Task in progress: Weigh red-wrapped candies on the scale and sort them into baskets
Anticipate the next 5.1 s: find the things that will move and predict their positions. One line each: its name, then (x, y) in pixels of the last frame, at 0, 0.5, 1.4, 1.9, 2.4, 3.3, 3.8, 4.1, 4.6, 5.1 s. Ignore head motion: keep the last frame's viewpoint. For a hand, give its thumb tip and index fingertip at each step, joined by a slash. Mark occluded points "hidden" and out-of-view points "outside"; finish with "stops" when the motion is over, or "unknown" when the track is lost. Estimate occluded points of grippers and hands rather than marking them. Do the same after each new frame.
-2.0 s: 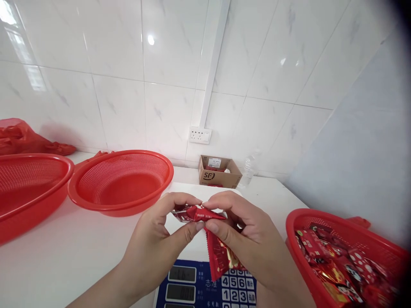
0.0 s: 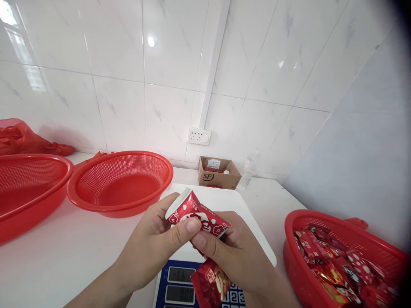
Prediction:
red candy packet with white round emblem: (197, 217) (200, 219) (197, 220) (186, 215) (198, 210) (199, 218) (194, 214) (186, 207) (189, 230) (182, 217)
red candy packet with gold character: (211, 283) (213, 286) (207, 284) (219, 268) (220, 279) (218, 288) (215, 274) (225, 228) (217, 228) (214, 238)
left hand: (204, 214)/(202, 216) (202, 215)/(210, 217) (200, 216)/(201, 220) (192, 203)/(197, 216) (204, 216)/(209, 224) (198, 209)/(198, 227) (194, 205)/(188, 223) (187, 201)/(186, 200) (186, 213)/(189, 218) (218, 262)/(220, 236)
right hand: (188, 229)/(211, 247) (193, 226)/(215, 250) (176, 253)/(203, 253) (195, 241)/(200, 239) (201, 216)/(215, 239) (193, 230)/(189, 233) (190, 226)/(196, 231) (218, 197)/(220, 205) (211, 201)/(210, 201) (229, 188)/(223, 184)

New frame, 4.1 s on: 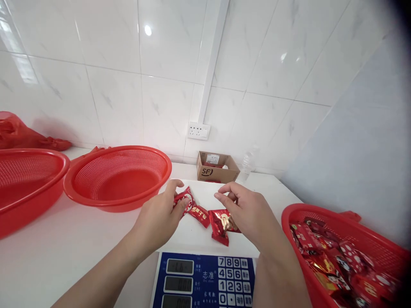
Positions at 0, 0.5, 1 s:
red candy packet with white round emblem: (185, 201) (188, 223) (181, 211)
red candy packet with gold character: (223, 222) (216, 221) (213, 231)
left hand: (186, 195)/(185, 194) (185, 207)/(188, 212) (216, 254)/(218, 229)
right hand: (217, 191)/(219, 200) (210, 195)/(209, 196) (228, 182)/(222, 178)

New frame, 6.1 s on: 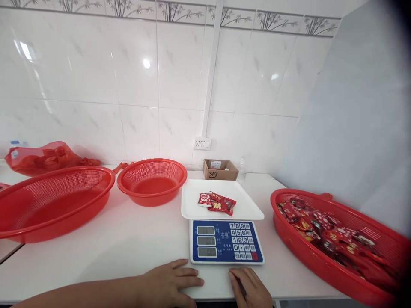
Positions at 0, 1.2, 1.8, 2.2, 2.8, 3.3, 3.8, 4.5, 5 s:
red candy packet with white round emblem: (205, 199) (210, 190) (210, 189) (207, 189) (205, 188) (202, 187) (206, 193) (204, 189) (204, 189)
red candy packet with gold character: (216, 205) (215, 202) (216, 203) (215, 203) (216, 205) (217, 197) (218, 199) stops
small red candy packet with lettering: (218, 198) (218, 190) (218, 190) (219, 191) (220, 190) (226, 188) (227, 189) (220, 192) (217, 191)
left hand: outside (211, 202)/(218, 207) (210, 200)/(218, 195) (209, 202)/(213, 196) (211, 204)/(215, 197) (210, 203)/(214, 194) (200, 194)/(207, 200) (210, 206)/(219, 205) (210, 207)/(219, 205)
right hand: (232, 276)/(228, 275) (227, 205)/(217, 197) (219, 193)/(215, 188) (218, 194)/(217, 189) (219, 209)/(217, 194) (222, 201)/(222, 191) (228, 207)/(224, 198) (230, 194)/(220, 191) (223, 203)/(218, 190)

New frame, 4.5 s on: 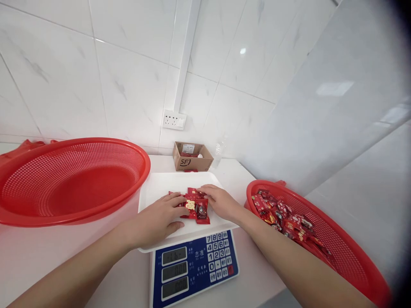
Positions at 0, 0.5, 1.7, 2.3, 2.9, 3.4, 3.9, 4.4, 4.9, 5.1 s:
red candy packet with white round emblem: (174, 195) (173, 196) (173, 197) (179, 211) (178, 207) stops
small red candy packet with lettering: (195, 193) (191, 195) (184, 190) (185, 187) (192, 190) stops
red patterned candy packet with white ends: hidden hidden hidden hidden hidden hidden hidden (266, 207) (192, 197) (191, 196)
left hand: (181, 223)/(194, 217) (182, 225)/(194, 219) (183, 229)/(196, 218) (184, 219)/(191, 209) (180, 209)/(189, 202) (180, 182)/(176, 184) (189, 193)/(183, 190) (194, 201)/(190, 205) (198, 208)/(195, 221) (196, 206)/(197, 222)
right hand: (208, 196)/(194, 191) (199, 213)/(193, 192) (188, 195)/(184, 186) (185, 197)/(183, 185) (202, 191)/(196, 187) (277, 236)/(264, 225) unknown

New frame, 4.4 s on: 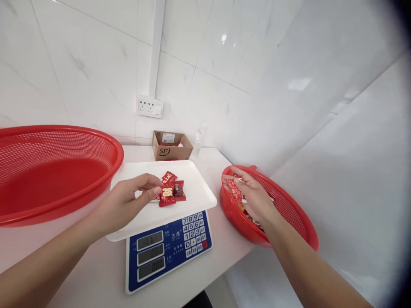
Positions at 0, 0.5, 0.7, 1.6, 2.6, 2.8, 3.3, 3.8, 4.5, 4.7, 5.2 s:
red patterned candy packet with white ends: (234, 187) (160, 182) (158, 182) (173, 202) (159, 172) (158, 174) (158, 173) (158, 173) (158, 173) (163, 173) (145, 165)
left hand: (163, 187)/(162, 191) (164, 192)/(163, 204) (161, 189)/(163, 205) (164, 210)/(158, 228) (153, 204)/(159, 197) (154, 202)/(158, 197) (155, 198)/(161, 182) (156, 202)/(158, 182) (142, 168)/(137, 158) (173, 177)/(168, 167) (177, 179)/(175, 173)
right hand: (232, 177)/(229, 167) (163, 178)/(161, 167) (158, 185)/(167, 202) (158, 201)/(162, 229) (162, 166)/(164, 166) (162, 166)/(163, 163) (216, 204)/(212, 200) (218, 215)/(216, 207) (221, 218)/(218, 212) stops

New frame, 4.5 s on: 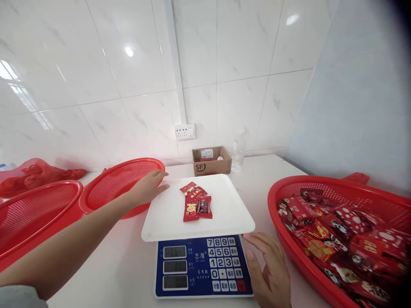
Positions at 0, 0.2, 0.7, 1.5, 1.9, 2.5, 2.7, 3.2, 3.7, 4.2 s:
red candy packet with dark picture: (204, 207) (204, 207) (204, 207) (204, 207) (204, 207) (221, 210) (221, 212) (153, 169) hidden hidden
red patterned candy packet with white ends: (188, 188) (192, 188) (175, 181) (148, 168) (133, 195) (133, 195) (133, 195) hidden hidden hidden
left hand: (169, 183)/(169, 176) (197, 191)/(195, 182) (204, 194)/(204, 187) (155, 173)/(155, 170) (197, 212)/(199, 192) (231, 223)/(228, 210) (228, 221)/(222, 214) (160, 168)/(153, 174) (144, 201)/(146, 193) (160, 181)/(162, 168)
right hand: (250, 249)/(244, 239) (250, 248)/(243, 240) (252, 247)/(244, 241) (251, 248)/(242, 241) (250, 248)/(242, 242) (249, 247)/(242, 243) (249, 247)/(241, 243) (251, 248)/(241, 244) (247, 246)/(237, 242) (295, 252)/(285, 238)

